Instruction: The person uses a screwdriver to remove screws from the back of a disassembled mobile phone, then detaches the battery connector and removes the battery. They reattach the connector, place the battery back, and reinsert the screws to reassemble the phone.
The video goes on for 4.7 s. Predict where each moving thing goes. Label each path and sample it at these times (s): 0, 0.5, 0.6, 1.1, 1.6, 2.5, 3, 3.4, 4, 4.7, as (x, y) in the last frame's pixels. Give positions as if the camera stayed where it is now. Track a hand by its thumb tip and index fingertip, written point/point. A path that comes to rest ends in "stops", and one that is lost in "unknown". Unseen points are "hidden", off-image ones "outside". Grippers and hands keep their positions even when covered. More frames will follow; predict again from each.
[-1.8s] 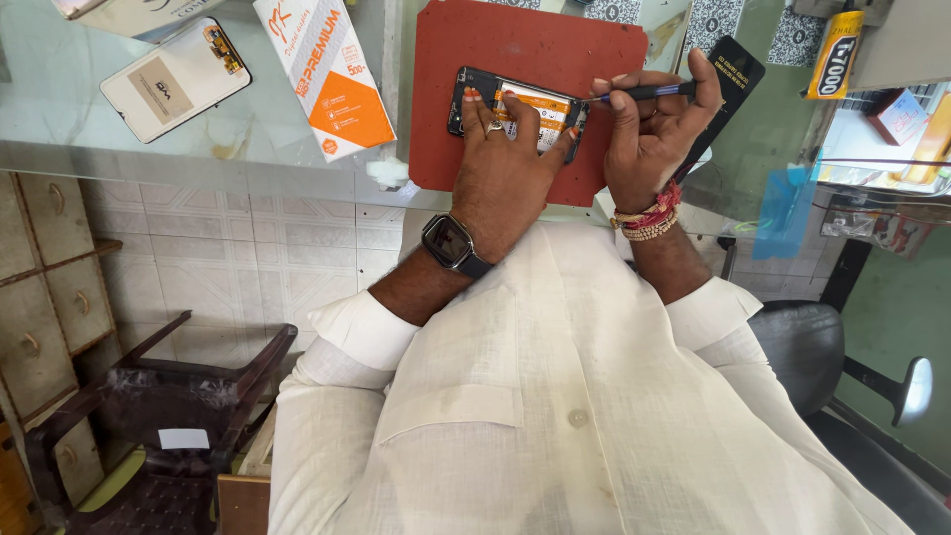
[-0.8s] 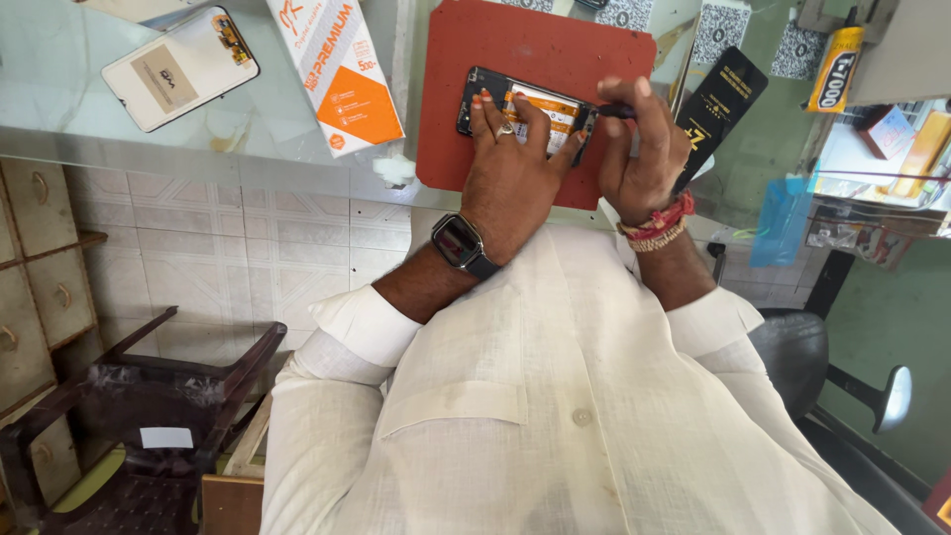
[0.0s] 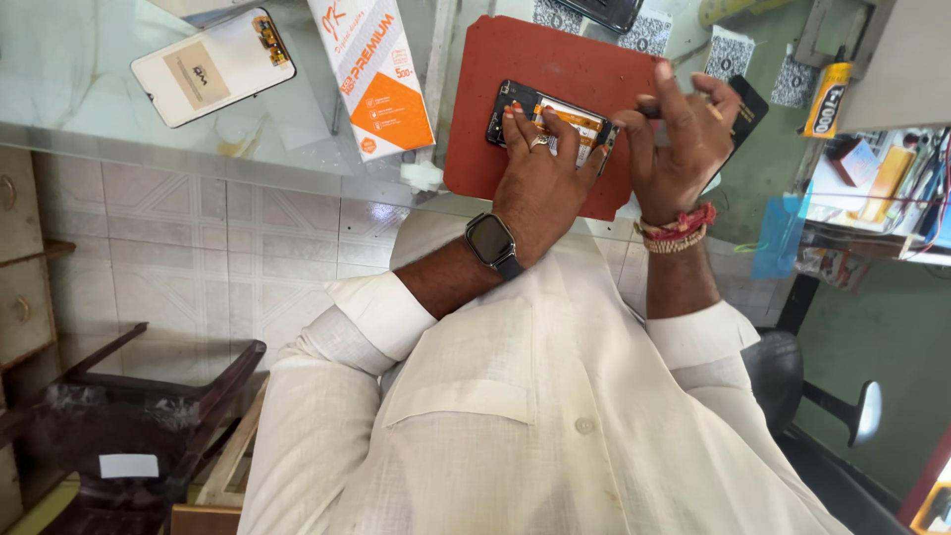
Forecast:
dark blue precision screwdriver: (642, 110) (621, 114) (620, 116) (600, 113) (616, 99) outside outside (666, 90) (648, 137) (641, 136)
opened phone with orange and white battery: (550, 126) (539, 124) (528, 123) (523, 128) (532, 128) stops
left hand: (574, 173)/(601, 137) (562, 214)/(590, 139) (565, 232)/(585, 141) (570, 232)/(585, 146) (570, 221)/(580, 151) (559, 202)/(579, 155) (560, 201)/(577, 157) (557, 192)/(579, 153) (560, 195)/(581, 170) (556, 195)/(579, 168)
right hand: (626, 108)/(661, 72) (637, 105)/(647, 63) (607, 117)/(629, 76) (600, 104)/(605, 66) (605, 106)/(620, 61) outside outside (650, 90)/(748, 45) (626, 142)/(701, 104) (620, 142)/(691, 99)

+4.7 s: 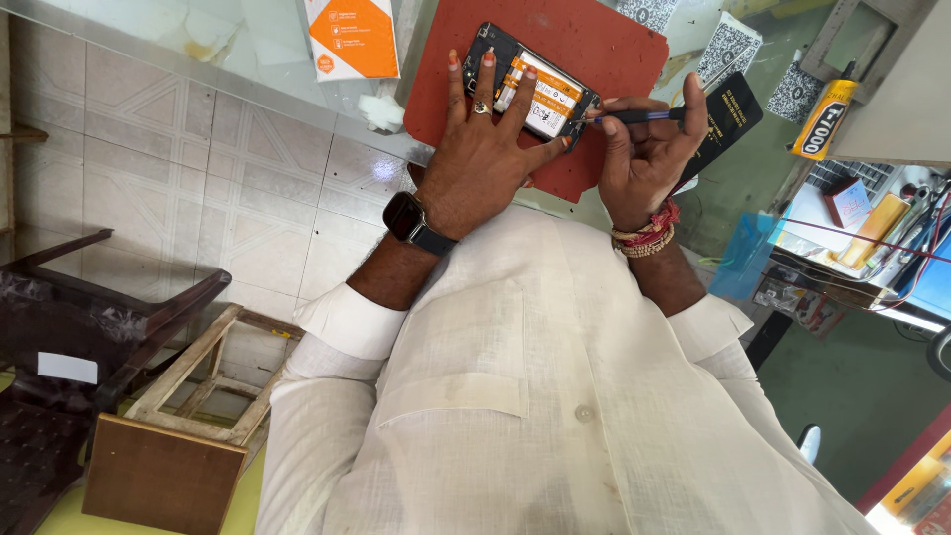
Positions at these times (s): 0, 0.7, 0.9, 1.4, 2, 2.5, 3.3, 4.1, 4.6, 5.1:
dark blue precision screwdriver: (636, 114) (613, 125) (600, 123) (596, 121) (583, 123) (579, 122) (581, 119) (583, 130) (588, 130) outside
left hand: (539, 167)/(566, 141) (538, 170)/(565, 139) (537, 174)/(567, 138) (546, 159)/(568, 134) (545, 179)/(564, 134) (540, 187)/(561, 132) (479, 87)/(483, 6) (483, 105)/(504, 36) (490, 98)/(512, 59) (494, 92)/(508, 55)
right hand: (613, 118)/(694, 80) (598, 125)/(644, 96) (605, 124)/(627, 93) (569, 129)/(615, 80) (565, 126)/(603, 78) (571, 120)/(581, 84) (573, 118)/(589, 68) (572, 125)/(582, 95) (578, 133)/(603, 98) outside

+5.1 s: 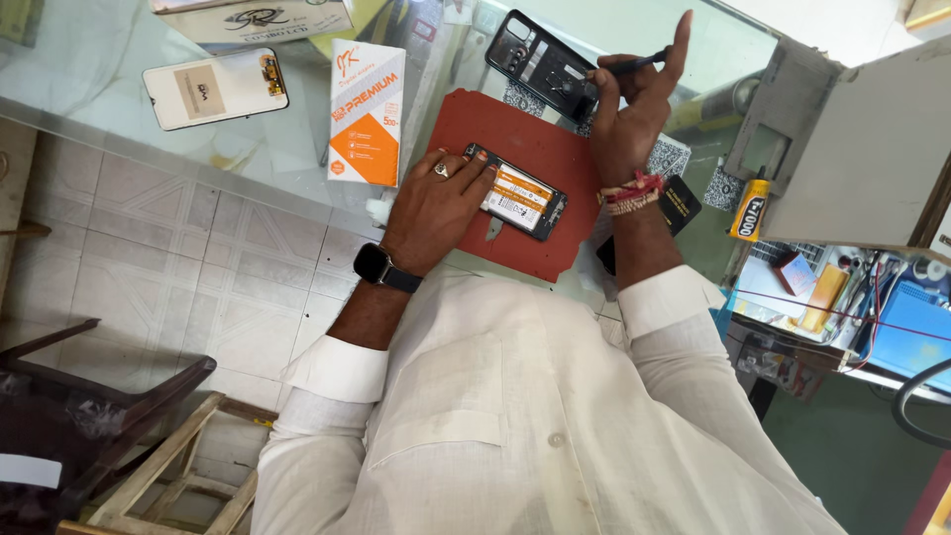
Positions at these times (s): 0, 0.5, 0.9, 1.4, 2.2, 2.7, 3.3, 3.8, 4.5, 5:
dark blue precision screwdriver: (627, 65) (622, 70) (627, 73) (536, 139) (532, 151) (529, 151) (494, 157) stops
opened phone with orange and white battery: (513, 193) (511, 193) (509, 196) (497, 187) stops
left hand: (477, 192)/(488, 165) (474, 190)/(486, 166) (474, 193)/(485, 165) (473, 223)/(480, 188) (499, 242)/(490, 185) (498, 243)/(490, 186) (498, 253)/(486, 182) (498, 257)/(480, 181) (511, 266)/(492, 187) (508, 268)/(493, 192)
right hand: (607, 70)/(692, 33) (602, 72)/(678, 33) (608, 74)/(685, 39) (523, 144)/(584, 98) (516, 156)/(574, 110) (518, 156)/(569, 108) (491, 155)/(494, 122) stops

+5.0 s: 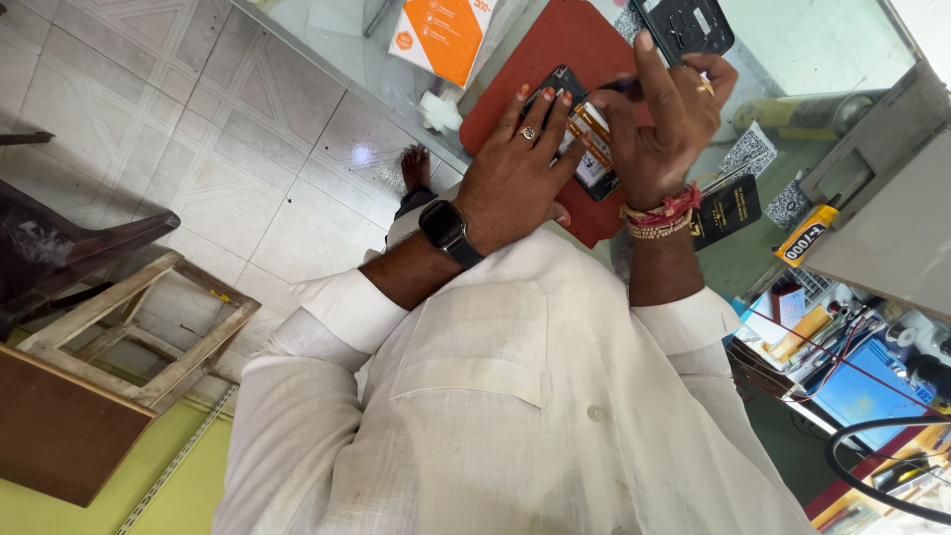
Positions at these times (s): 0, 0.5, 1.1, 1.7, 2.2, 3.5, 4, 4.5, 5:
dark blue precision screwdriver: (620, 86) (623, 89) (669, 74) (716, 59) (778, 32) (710, 63) (737, 73) (635, 76) (605, 76)
opened phone with orange and white battery: (581, 132) (583, 134) (586, 134) (601, 144) (602, 144) (577, 129) (577, 129) (577, 129) (567, 132)
left hand: (566, 223)/(580, 135) (564, 222)/(582, 134) (565, 223)/(591, 130) (569, 229)/(600, 133) (567, 233)/(596, 139) (491, 208)/(488, 166) (492, 204)/(489, 164) (517, 206)/(518, 153) (530, 207)/(528, 132)
right hand: (607, 86)/(642, 41) (613, 85)/(638, 45) (620, 91)/(656, 45) (688, 68)/(778, 23) (750, 32)/(866, 3) (683, 56)/(800, 46) (708, 65)/(840, 48) (610, 77)/(708, 42) (584, 82)/(664, 36)

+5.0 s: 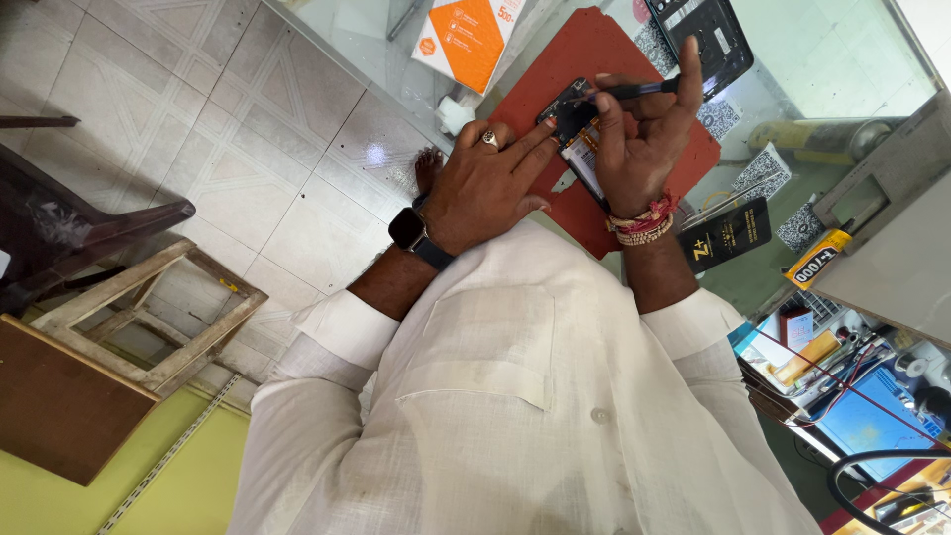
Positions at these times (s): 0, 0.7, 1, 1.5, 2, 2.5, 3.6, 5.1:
dark blue precision screwdriver: (630, 91) (620, 95) (612, 98) (579, 103) (580, 105) (579, 106) (581, 115) (793, 61)
left hand: (548, 213)/(551, 141) (549, 212)/(553, 139) (549, 210)/(556, 137) (544, 210)/(562, 143) (544, 210)/(563, 149) (545, 211)/(566, 146) (567, 206)/(571, 168) (567, 210)/(578, 152)
right hand: (608, 95)/(691, 56) (600, 100)/(679, 50) (594, 98)/(660, 52) (575, 105)/(593, 56) (554, 105)/(591, 55) (564, 103)/(585, 64) (580, 102)/(591, 51) (777, 56)/(895, 42)

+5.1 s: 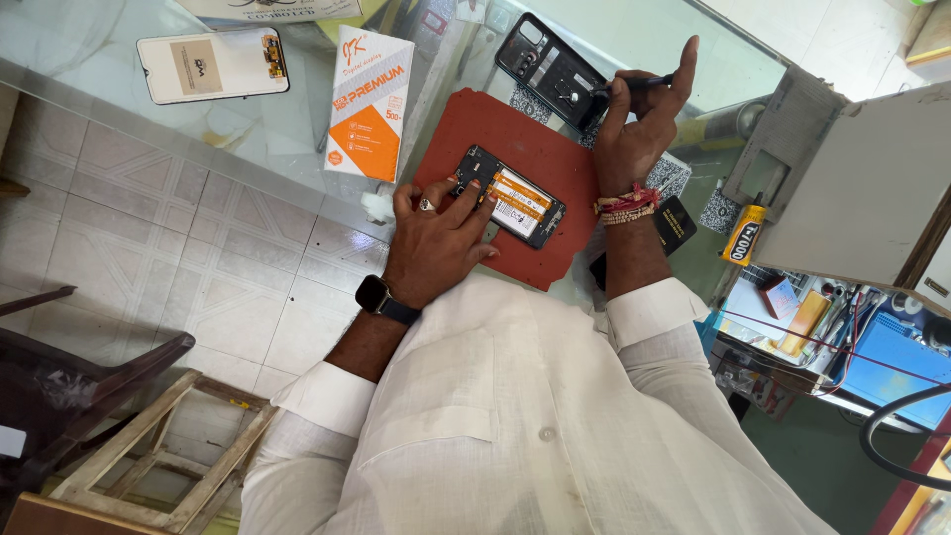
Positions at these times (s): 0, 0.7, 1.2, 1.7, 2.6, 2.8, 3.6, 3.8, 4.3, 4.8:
dark blue precision screwdriver: (636, 83) (534, 133) (524, 142) (521, 142) (527, 142) (526, 141) (521, 144) (520, 144) (500, 146) (484, 150)
left hand: (496, 254)/(488, 203) (501, 250)/(479, 199) (504, 242)/(473, 187) (507, 237)/(470, 189) (499, 205)/(471, 156) (497, 202)/(471, 154) (497, 202)/(471, 156) (496, 203)/(469, 156) (507, 223)/(477, 172) (505, 232)/(478, 190)
right hand: (625, 81)/(701, 50) (520, 138)/(581, 95) (512, 148)/(564, 103) (510, 148)/(560, 103) (514, 146)/(564, 98) (514, 146)/(561, 97) (510, 149)/(555, 100) (509, 147)/(554, 101) (499, 145)/(515, 102) (475, 145)/(476, 105)

